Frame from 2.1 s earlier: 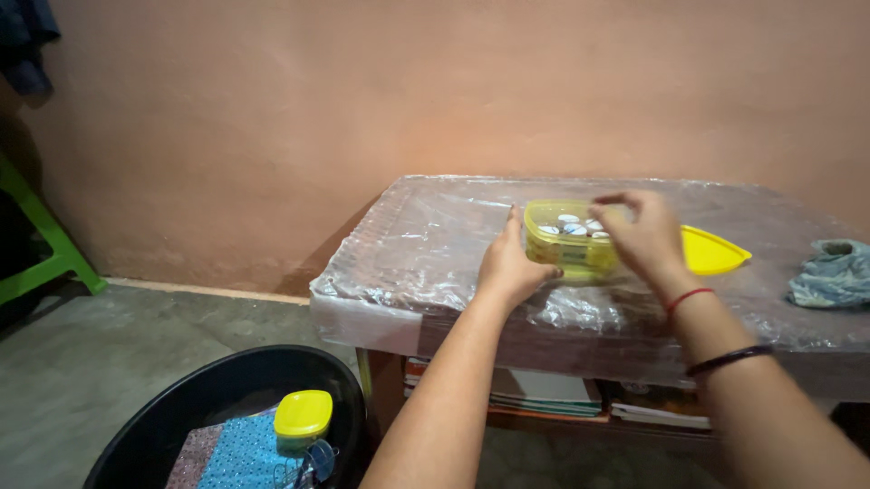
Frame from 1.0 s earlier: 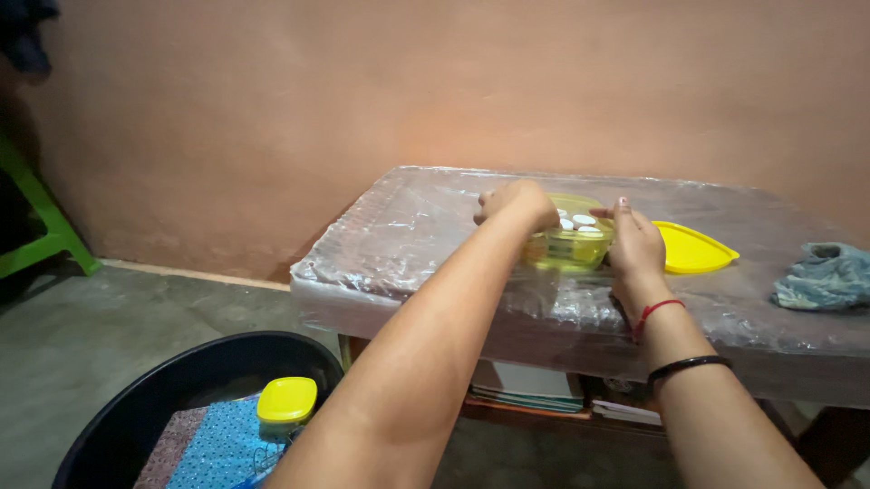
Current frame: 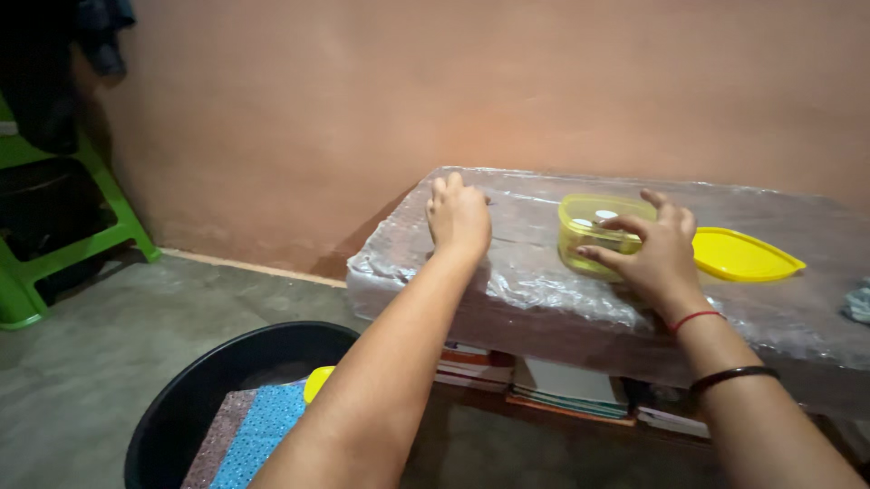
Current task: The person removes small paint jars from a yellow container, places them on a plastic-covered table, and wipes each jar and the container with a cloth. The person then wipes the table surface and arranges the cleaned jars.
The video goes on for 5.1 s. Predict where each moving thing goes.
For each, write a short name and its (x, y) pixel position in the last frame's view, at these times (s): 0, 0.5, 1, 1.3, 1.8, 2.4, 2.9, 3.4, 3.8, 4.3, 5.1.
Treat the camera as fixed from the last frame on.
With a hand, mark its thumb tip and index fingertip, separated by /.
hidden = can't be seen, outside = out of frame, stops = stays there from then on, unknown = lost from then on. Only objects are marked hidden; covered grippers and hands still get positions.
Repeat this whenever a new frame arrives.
thin needle with white thread: (488, 200) (453, 214) (421, 227) stops
red paint jar with white cap: (580, 234) (580, 234) (580, 234) hidden hidden hidden (535, 192) (471, 218) (479, 215) stops
left hand: (483, 202)/(482, 201) (439, 222)/(438, 221) (550, 218)/(541, 209) (595, 229)/(577, 206) (580, 215)/(577, 198) (599, 205)/(587, 194) (543, 189)/(533, 174) (478, 217)/(469, 193) (488, 211)/(481, 193) (529, 220)/(507, 180) (595, 270)/(567, 195)
right hand: (584, 255)/(605, 230) (593, 251)/(606, 223) (593, 252)/(626, 214) (591, 253)/(629, 213) (587, 255)/(626, 210) (585, 255)/(631, 207) (590, 259)/(640, 207) (596, 260)/(635, 216) (593, 257)/(622, 220) (593, 256)/(611, 223) (616, 223)/(628, 227)

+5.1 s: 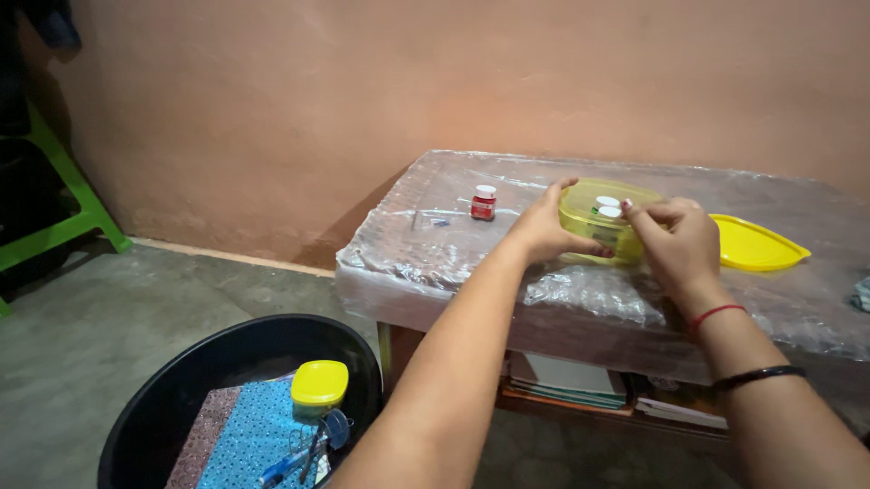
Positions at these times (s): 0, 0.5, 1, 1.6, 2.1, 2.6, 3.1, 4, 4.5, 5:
translucent yellow plastic container: (604, 220) (603, 221) (594, 221) (581, 224) (622, 218) (592, 218) stops
purple paint jar with white cap: hidden hidden hidden (485, 183) (468, 217) stops
green paint jar with white cap: (605, 209) (605, 209) (605, 209) (605, 209) (605, 209) (605, 209) (593, 207) (528, 179) (511, 205) (505, 203)
left hand: (601, 257)/(569, 178) (601, 261)/(562, 176) (607, 259)/(550, 184) (609, 254)/(562, 219) (587, 241)/(572, 222) (607, 254)/(560, 215) (606, 254)/(559, 221) (503, 257)/(491, 233) (503, 252)/(492, 239) (501, 256)/(495, 248)
right hand: (623, 208)/(634, 212) (594, 215)/(613, 214) (600, 214)/(621, 204) (499, 176)/(525, 169) (482, 215)/(500, 202) (603, 186)/(614, 178) (596, 209)/(613, 195) (541, 173)/(555, 161) (526, 202)/(538, 188) (554, 174)/(569, 166)

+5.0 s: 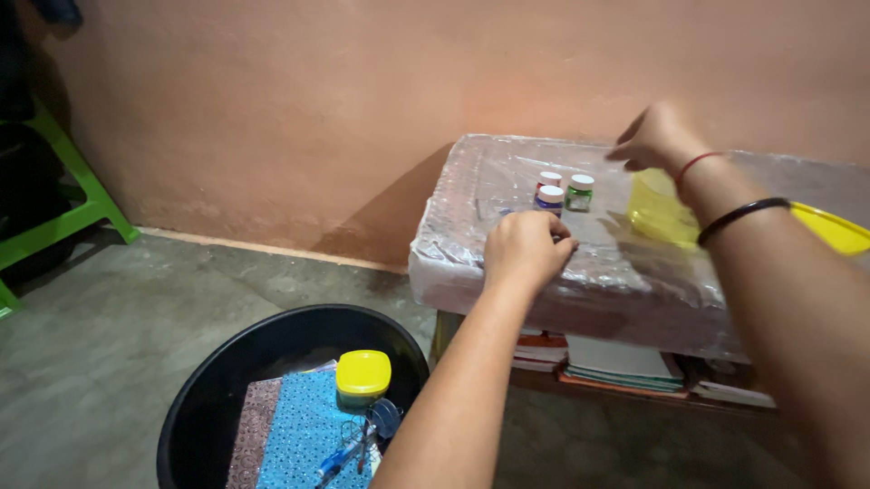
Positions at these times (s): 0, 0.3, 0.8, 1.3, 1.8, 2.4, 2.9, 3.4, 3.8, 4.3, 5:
pink paint jar with white cap: (698, 202) (698, 202) (694, 176) (691, 149) (587, 200) (582, 208) stops
yellow paint jar with white cap: hidden hidden hidden hidden hidden hidden hidden hidden (699, 204) (575, 212) (545, 223)
left hand: (575, 245)/(565, 237) (571, 245)/(562, 238) (571, 243)/(562, 238) (573, 244)/(564, 239) (573, 242)/(562, 237) (573, 245)/(562, 238) (571, 244)/(562, 237) (572, 244)/(561, 239) (570, 244)/(536, 206) (566, 247)/(517, 182) (568, 246)/(519, 188)
right hand: (609, 157)/(622, 149) (696, 161)/(717, 163) (687, 205)/(710, 189) (676, 140)/(690, 145) (580, 191)/(595, 176) (599, 168)/(618, 152) (680, 203)/(672, 191) (706, 204)/(688, 194) (700, 200)/(690, 169) (567, 204)/(581, 176) (639, 159)/(653, 148)

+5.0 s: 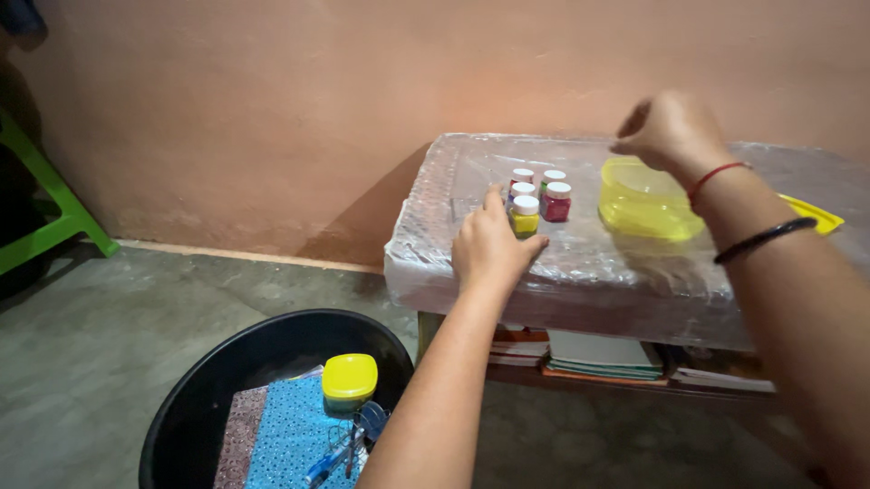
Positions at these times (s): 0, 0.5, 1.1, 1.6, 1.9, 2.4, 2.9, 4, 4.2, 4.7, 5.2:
translucent yellow plastic container: (650, 201) (650, 201) (658, 199) (664, 193) (673, 150) (690, 188) (728, 175) (722, 202) (718, 203) (686, 222) (661, 234)
blue-grey cloth: hidden hidden hidden outside outside outside outside outside (781, 124) (653, 159) (613, 192)
left hand: (545, 242)/(494, 186) (544, 242)/(494, 186) (543, 241)/(493, 186) (539, 237)/(496, 185) (589, 189)/(540, 162) (562, 211)/(558, 190) (659, 157)/(649, 174) (687, 240)/(624, 191) (681, 244)/(623, 186) (652, 190)/(625, 174) (673, 225)/(613, 192)
right hand: (614, 151)/(628, 140) (643, 209)/(629, 200) (642, 203)/(646, 218) (661, 188)/(650, 179) (723, 131)/(696, 124) (737, 172)/(713, 161) (787, 171)/(747, 157) outside (791, 84)/(785, 87) (622, 172)/(645, 150) (628, 159)/(641, 171)

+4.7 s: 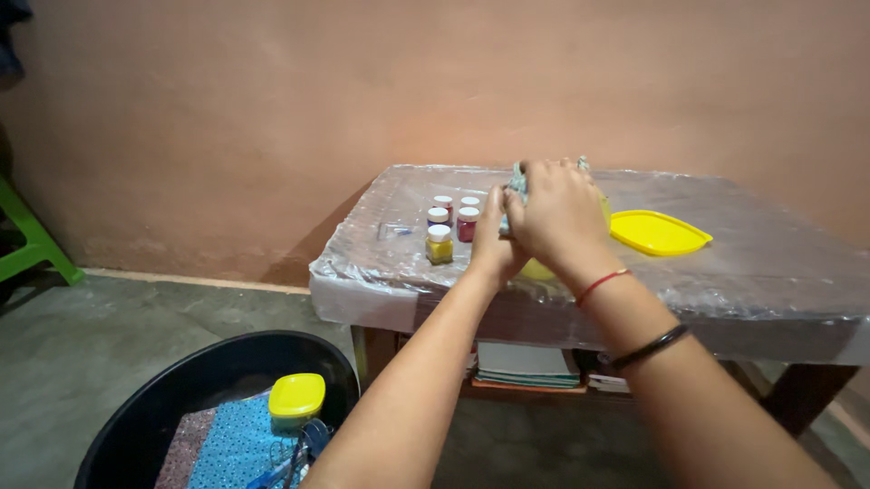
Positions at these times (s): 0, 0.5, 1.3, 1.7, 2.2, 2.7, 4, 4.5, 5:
translucent yellow plastic container: (552, 236) (537, 246) (546, 223) (533, 241) (539, 228) (541, 231) (534, 206) (508, 199) (512, 233)
blue-grey cloth: (533, 185) (515, 213) (527, 182) (510, 200) (556, 181) (566, 197) (583, 242) (548, 248) (528, 222)
left hand: (541, 211)/(522, 197) (556, 240)/(512, 213) (499, 205)/(516, 201) (552, 247)/(508, 216) (552, 247)/(501, 215) (540, 265)/(508, 194) (549, 217)/(497, 178) (516, 187)/(475, 210) (474, 182)/(490, 226)
right hand: (508, 195)/(528, 177) (522, 185)/(537, 195) (476, 199)/(510, 176) (510, 184)/(532, 200) (545, 173)/(543, 194) (569, 172)/(578, 203) (573, 206)/(529, 214) (567, 222)/(540, 217) (542, 180)/(548, 160)

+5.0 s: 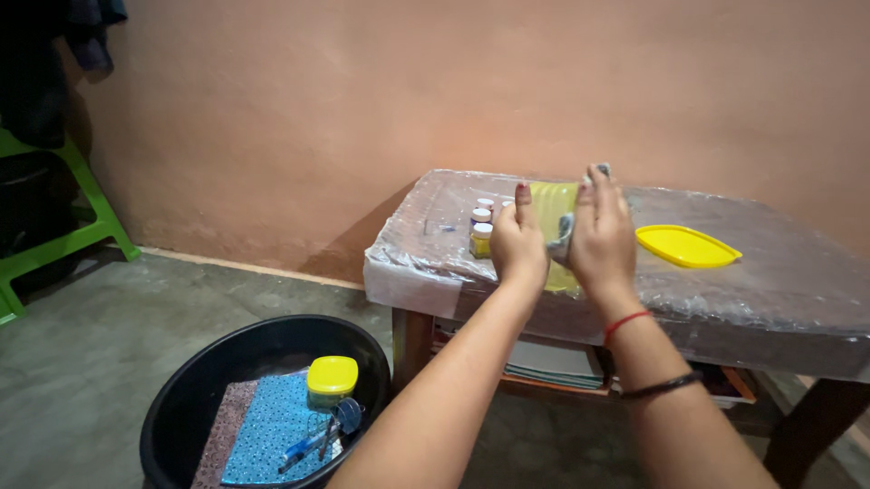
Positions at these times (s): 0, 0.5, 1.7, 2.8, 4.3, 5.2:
translucent yellow plastic container: (555, 234) (578, 237) (586, 228) (578, 246) (582, 238) (587, 238)
blue-grey cloth: (571, 224) (628, 238) (603, 201) hidden (582, 254) (585, 247)
left hand: (525, 186)/(535, 227) (521, 180)/(526, 227) (587, 200)/(577, 173) (634, 204)/(623, 200) (620, 194)/(612, 186) (620, 206)/(598, 191)
right hand: (587, 186)/(592, 170) (630, 205)/(603, 207) (625, 161)/(634, 185) (581, 247)/(586, 244) (578, 264)/(583, 261) (592, 243)/(593, 241)

